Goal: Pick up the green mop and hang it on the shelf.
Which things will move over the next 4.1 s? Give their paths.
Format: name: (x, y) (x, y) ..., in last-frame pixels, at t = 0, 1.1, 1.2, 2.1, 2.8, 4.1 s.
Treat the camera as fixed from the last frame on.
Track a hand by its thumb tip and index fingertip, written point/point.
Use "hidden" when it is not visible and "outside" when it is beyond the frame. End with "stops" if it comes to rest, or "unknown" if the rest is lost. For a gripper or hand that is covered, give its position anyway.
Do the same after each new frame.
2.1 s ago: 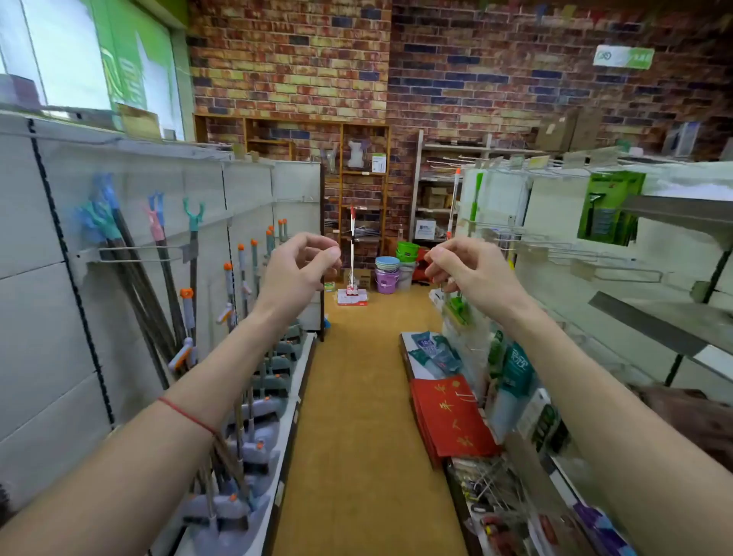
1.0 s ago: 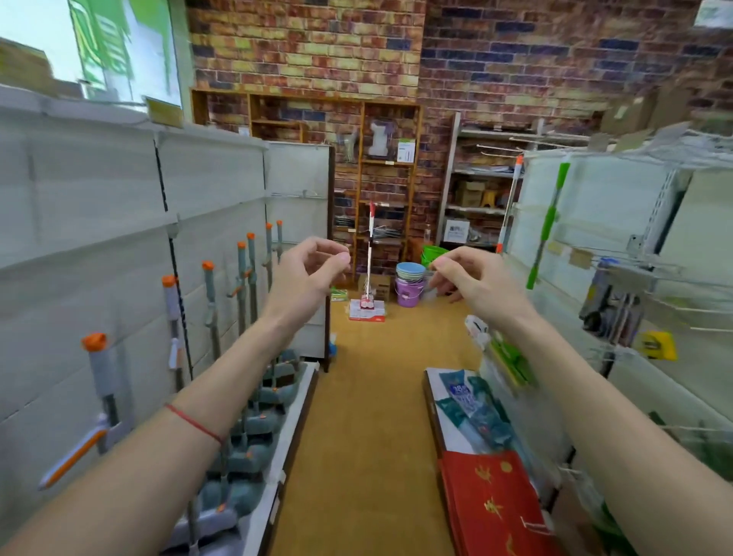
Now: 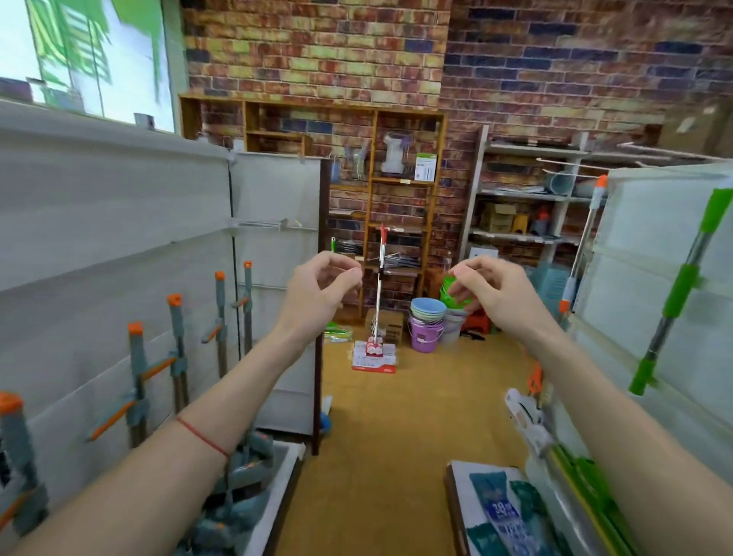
left hand: (356, 269)/(360, 269) (446, 241)/(447, 243) (465, 243)/(467, 244) (564, 239)/(569, 240) (546, 238)/(549, 237) (398, 226)/(400, 226)
right hand: (457, 268)/(451, 277) (488, 245)/(485, 251) (513, 247)/(510, 253) (620, 254)/(618, 261) (593, 246)/(591, 252) (424, 227)/(422, 231)

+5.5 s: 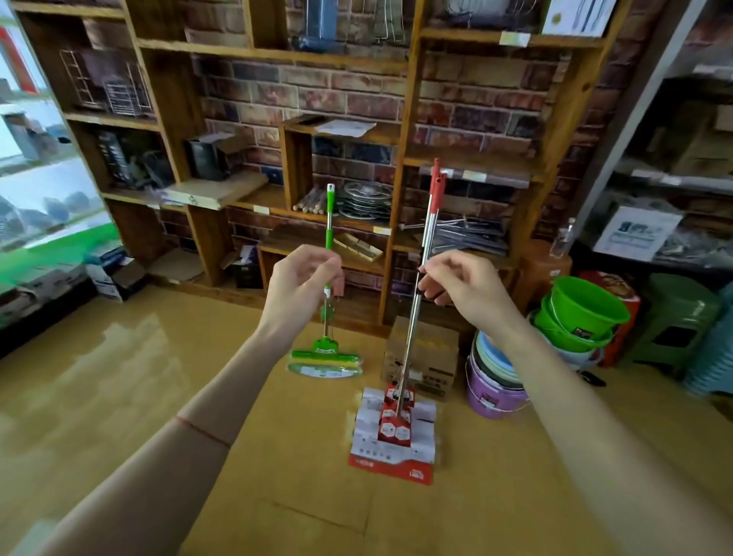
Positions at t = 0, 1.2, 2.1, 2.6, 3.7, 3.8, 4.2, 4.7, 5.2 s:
green sponge mop: (328, 287) (328, 287) (328, 287) (332, 283) (402, 240) (424, 243) (515, 320) outside hidden
left hand: (334, 260)/(341, 262) (334, 201)/(335, 203) (302, 202)/(303, 203) (293, 213)/(294, 214) (363, 142)/(366, 144) (381, 136)/(385, 138) (485, 152)/(486, 153) outside unknown
right hand: (429, 263)/(420, 273) (382, 199)/(378, 206) (325, 229)/(332, 230) (322, 235)/(324, 236) (395, 152)/(393, 158) (418, 149)/(416, 155) (525, 184)/(511, 190) outside unknown

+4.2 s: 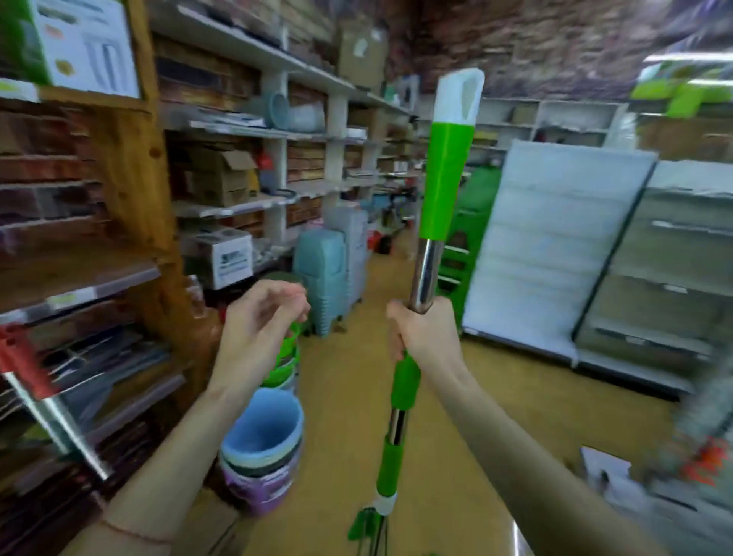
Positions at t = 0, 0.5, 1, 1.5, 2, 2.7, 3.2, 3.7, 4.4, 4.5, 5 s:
green sponge mop: (397, 425) (718, 524) outside outside outside outside outside outside outside outside outside
left hand: (300, 300)/(305, 301) (673, 329)/(670, 326) outside outside outside outside outside outside outside outside outside
right hand: (389, 314)/(399, 332) outside outside outside outside outside outside outside outside outside outside

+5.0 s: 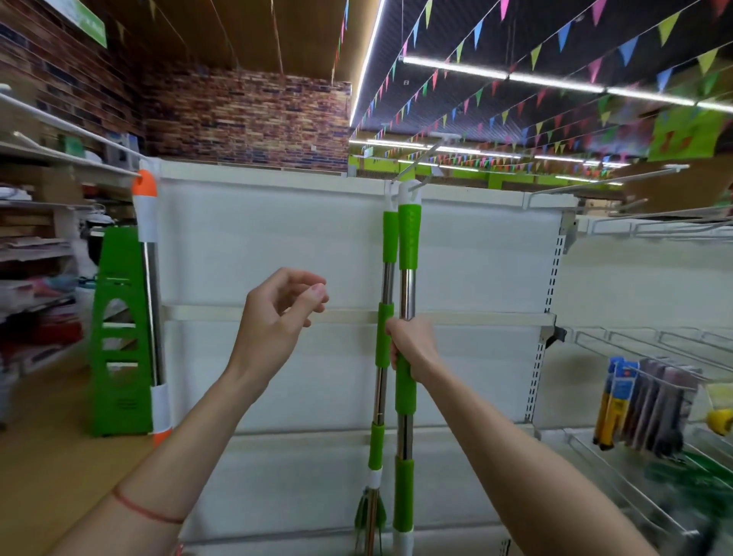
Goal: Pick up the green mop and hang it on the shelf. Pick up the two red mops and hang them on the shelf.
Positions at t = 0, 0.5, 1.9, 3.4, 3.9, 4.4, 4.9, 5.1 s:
green sponge mop: (404, 437) (393, 405) (381, 426) stops
left hand: (318, 287)/(323, 285) (279, 313)/(282, 310) (186, 386)/(190, 377) unknown
right hand: (391, 333)/(390, 342) (382, 319)/(381, 327) (295, 352)/(294, 348) unknown

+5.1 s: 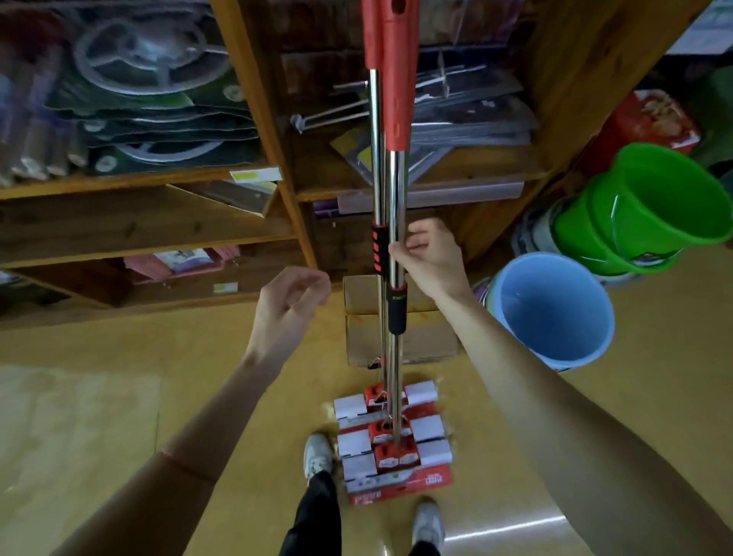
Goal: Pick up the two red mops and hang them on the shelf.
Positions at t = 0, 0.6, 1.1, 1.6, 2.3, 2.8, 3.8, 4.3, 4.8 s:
red mop with black grip: (396, 312) (418, 353) (426, 367) (454, 378) outside outside hidden hidden hidden
red mop with red-and-black striped grip: (391, 292) (391, 292) (395, 300) (414, 349) outside hidden hidden hidden hidden
left hand: (323, 283)/(330, 281) (371, 241)/(375, 226) (425, 237)/(417, 245) (490, 301)/(463, 326) unknown
right hand: (390, 244)/(409, 230) (396, 270)/(406, 284) (422, 285)/(434, 306) (503, 322)/(521, 333) unknown

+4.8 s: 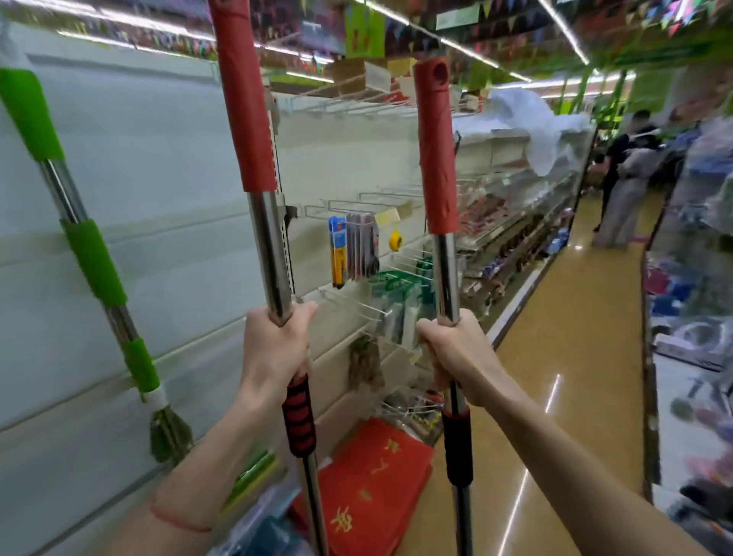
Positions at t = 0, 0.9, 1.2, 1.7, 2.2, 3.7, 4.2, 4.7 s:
red mop with black grip: (458, 447) (390, 300) (364, 293) (352, 298) (350, 298) (290, 279) (288, 276) (277, 273)
red mop with red-and-black striped grip: (299, 416) (317, 293) (298, 290) (265, 307) (259, 314) (208, 324) (187, 363) (207, 419)
left hand: (312, 306)/(301, 330) (294, 221)/(294, 232) (273, 217)/(272, 229) (236, 223)/(236, 241) (232, 231)/(232, 252) (131, 232)/(168, 255) (87, 242)/(104, 268) (99, 296)/(112, 334)
right hand: (415, 327)/(440, 334) (360, 234)/(364, 235) (334, 229)/(345, 226) (321, 233)/(328, 232) (317, 231)/(321, 231) (260, 220)/(261, 220) (258, 216)/(260, 219) (250, 215)/(250, 218)

